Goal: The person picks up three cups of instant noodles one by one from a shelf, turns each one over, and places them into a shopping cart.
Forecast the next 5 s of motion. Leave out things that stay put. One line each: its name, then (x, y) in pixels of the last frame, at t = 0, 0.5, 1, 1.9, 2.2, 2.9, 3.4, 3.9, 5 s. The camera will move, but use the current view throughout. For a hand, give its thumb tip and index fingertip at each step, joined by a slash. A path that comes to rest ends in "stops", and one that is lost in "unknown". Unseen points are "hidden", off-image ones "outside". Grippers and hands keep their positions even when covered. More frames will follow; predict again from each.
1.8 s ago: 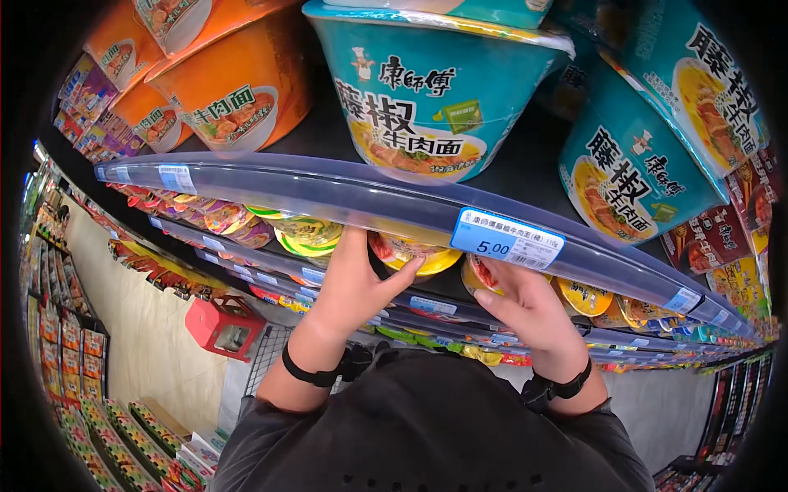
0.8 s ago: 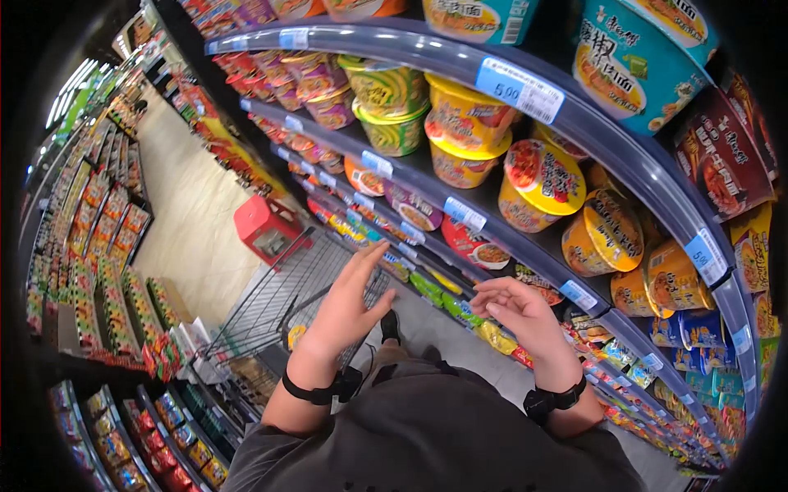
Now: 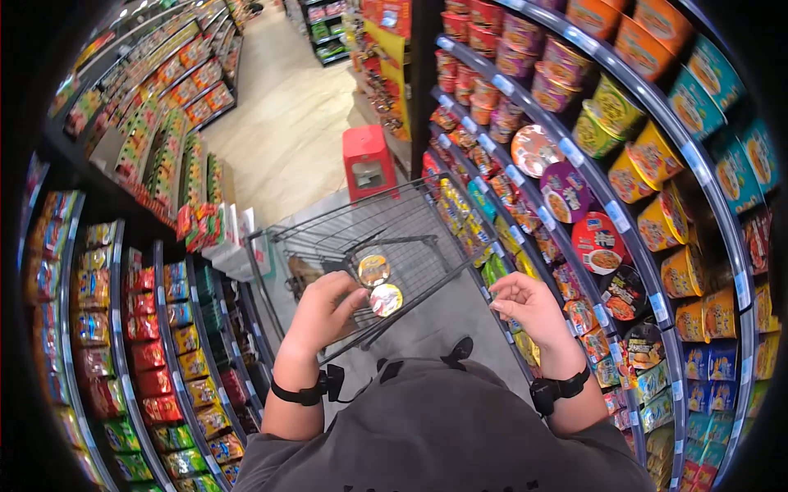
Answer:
yellow tomato noodle cup: (387, 300) (387, 300) (387, 300) (387, 300) (388, 306) (387, 284) (341, 267) (330, 301) (646, 284)
left hand: (366, 296)/(356, 295) (256, 335)/(254, 329) (261, 313)/(258, 315) (377, 295)/(376, 293) (382, 302)/(380, 301) (367, 269)/(367, 267) (324, 286)/(309, 240) (306, 306)/(292, 259) (626, 315)/(647, 245)
right hand: (495, 305)/(492, 291) (363, 321)/(360, 312) (362, 280)/(367, 285) (405, 290)/(405, 288) (396, 296)/(399, 299) (397, 273)/(404, 276) (366, 243)/(357, 252) (364, 293)/(356, 299) (649, 341)/(661, 304)

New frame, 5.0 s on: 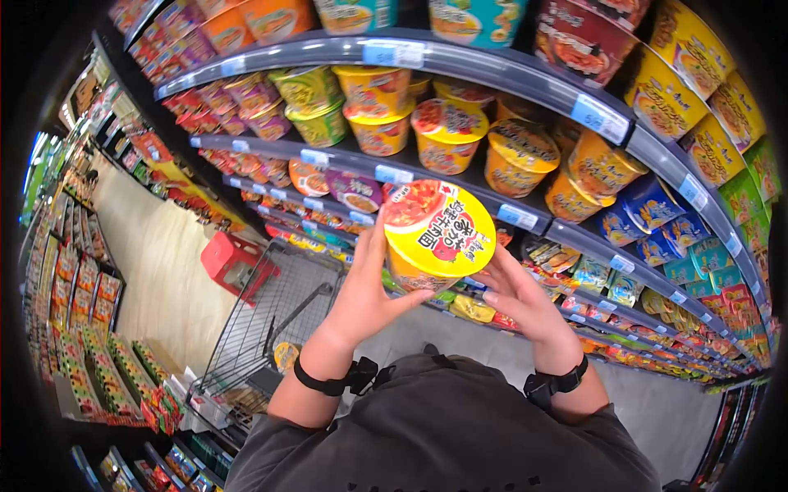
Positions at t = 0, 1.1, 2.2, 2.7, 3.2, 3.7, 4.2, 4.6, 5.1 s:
yellow tomato noodle cup: (437, 237) (449, 115) (450, 101) stops
left hand: (428, 294)/(386, 208) (451, 131)/(422, 85) (410, 226)/(406, 188) (327, 299)/(323, 296) (206, 412)/(202, 410) (194, 449)/(194, 448) (199, 413)/(203, 412) (237, 374)/(239, 372) (282, 365)/(280, 366)
right hand: (484, 298)/(483, 237) (505, 153)/(503, 108) (506, 239)/(498, 221) (441, 284)/(436, 276) (266, 370)/(265, 368) (208, 410)/(207, 406) (216, 375)/(216, 371) (249, 338)/(250, 336) (286, 347)/(294, 341)

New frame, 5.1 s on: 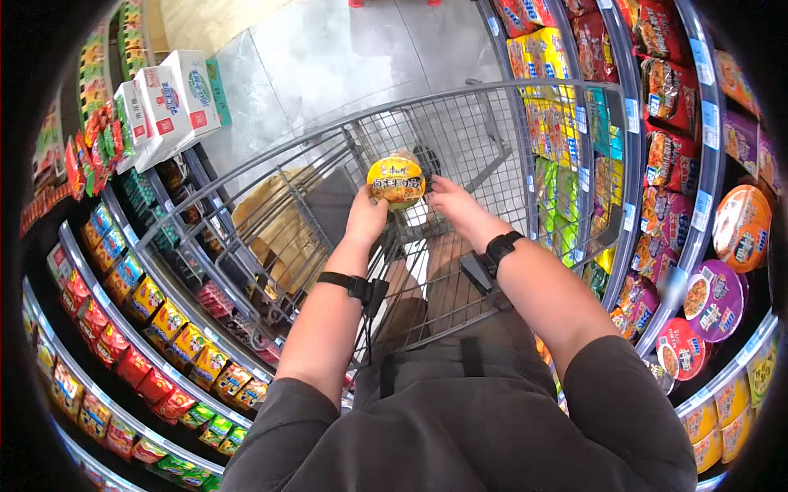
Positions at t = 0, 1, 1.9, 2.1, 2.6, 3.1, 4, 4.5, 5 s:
orange-yellow noodle cup: (396, 181) (383, 296) outside outside (570, 472) (633, 469) (669, 472) (675, 463) (678, 461)
left hand: (382, 198)/(368, 183) (346, 313)/(340, 283) outside/(294, 486) outside/(354, 483) (557, 484)/(592, 462) (621, 474)/(650, 463) (655, 468)/(685, 467) (669, 453)/(695, 456) (663, 458)/(683, 465)
right hand: (427, 199)/(432, 177) (416, 290)/(422, 256) outside/(391, 475) outside/(436, 477) (569, 480)/(583, 451) (607, 480)/(629, 461) (637, 491)/(660, 476) (643, 486)/(664, 470) (619, 487)/(636, 474)

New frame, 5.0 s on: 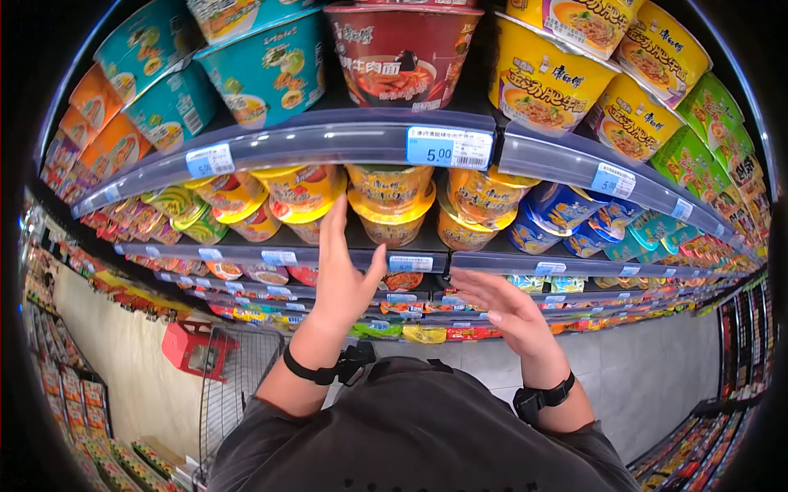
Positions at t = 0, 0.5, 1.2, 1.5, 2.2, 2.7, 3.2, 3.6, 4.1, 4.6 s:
wire shopping cart: (240, 387) (240, 387) (234, 491) outside outside outside outside outside outside outside
left hand: (376, 248)/(338, 196) (267, 404)/(257, 392) (299, 490)/(288, 486) outside outside outside outside outside outside outside
right hand: (489, 316)/(467, 272) (438, 354)/(422, 350) (368, 431)/(358, 428) outside/(334, 488) outside (504, 490)/(494, 487) (565, 471)/(556, 471) (582, 464)/(573, 464) stops

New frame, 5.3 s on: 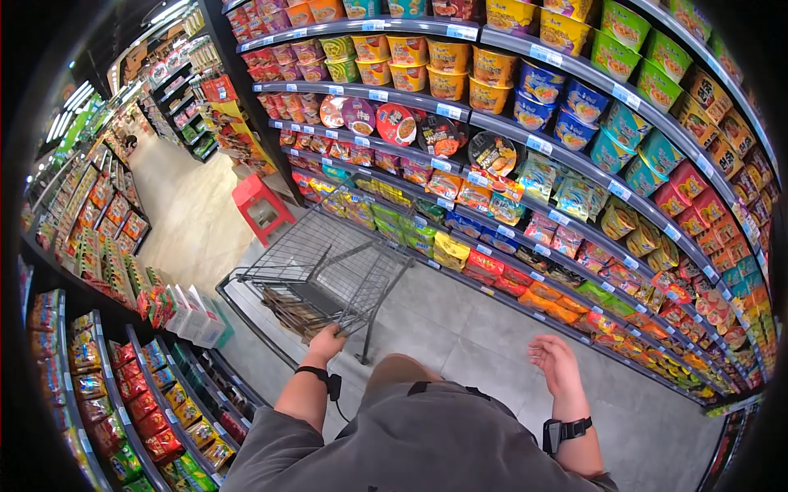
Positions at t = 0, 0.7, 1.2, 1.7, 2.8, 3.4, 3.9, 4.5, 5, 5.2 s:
wire shopping cart: (323, 268) (317, 268) (319, 266) (324, 271) (323, 267) (328, 267) (332, 267) (339, 267) stops
left hand: (344, 339)/(338, 327) (340, 338)/(335, 325) (342, 336)/(335, 323) (344, 339)/(338, 325) (345, 339)/(338, 317) (346, 340)/(344, 329) (352, 339)/(350, 326) (358, 341)/(353, 328) (363, 340)/(352, 333) (365, 336)/(353, 334)
right hand: (546, 343)/(537, 337) (544, 340)/(535, 335) (547, 345)/(538, 338) (551, 348)/(542, 342) (550, 345)/(541, 339) (553, 340)/(545, 334) (547, 329)/(538, 324) (562, 324)/(553, 319) (577, 339)/(570, 332) (579, 341)/(573, 335)

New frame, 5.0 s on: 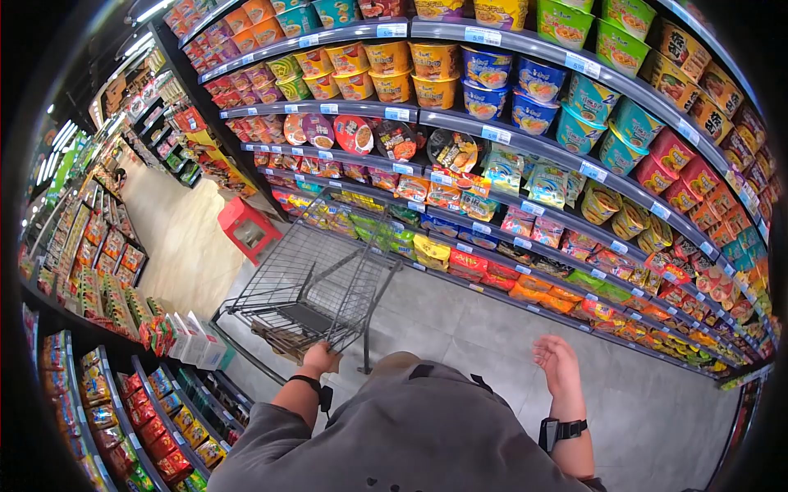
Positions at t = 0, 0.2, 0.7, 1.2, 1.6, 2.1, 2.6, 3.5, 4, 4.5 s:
wire shopping cart: (313, 285) (312, 286) (309, 286) (306, 284) (306, 282) (300, 282) (296, 284) (299, 267) (305, 206) (305, 206)
left hand: (341, 354)/(331, 347) (341, 350)/(331, 348) (336, 353)/(331, 344) (332, 354)/(331, 344) (332, 352)/(330, 344) (326, 350)/(322, 343) (318, 351)/(314, 342) (324, 301)/(324, 298) (362, 166)/(366, 155) (408, 74)/(405, 56)
right hand: (551, 344)/(543, 337) (553, 346)/(546, 339) (544, 352)/(537, 344) (531, 346)/(523, 340) (533, 347)/(524, 340) (531, 349)/(523, 342) (525, 351)/(517, 344) (517, 267)/(509, 263) (482, 169)/(476, 166) (436, 83)/(434, 71)

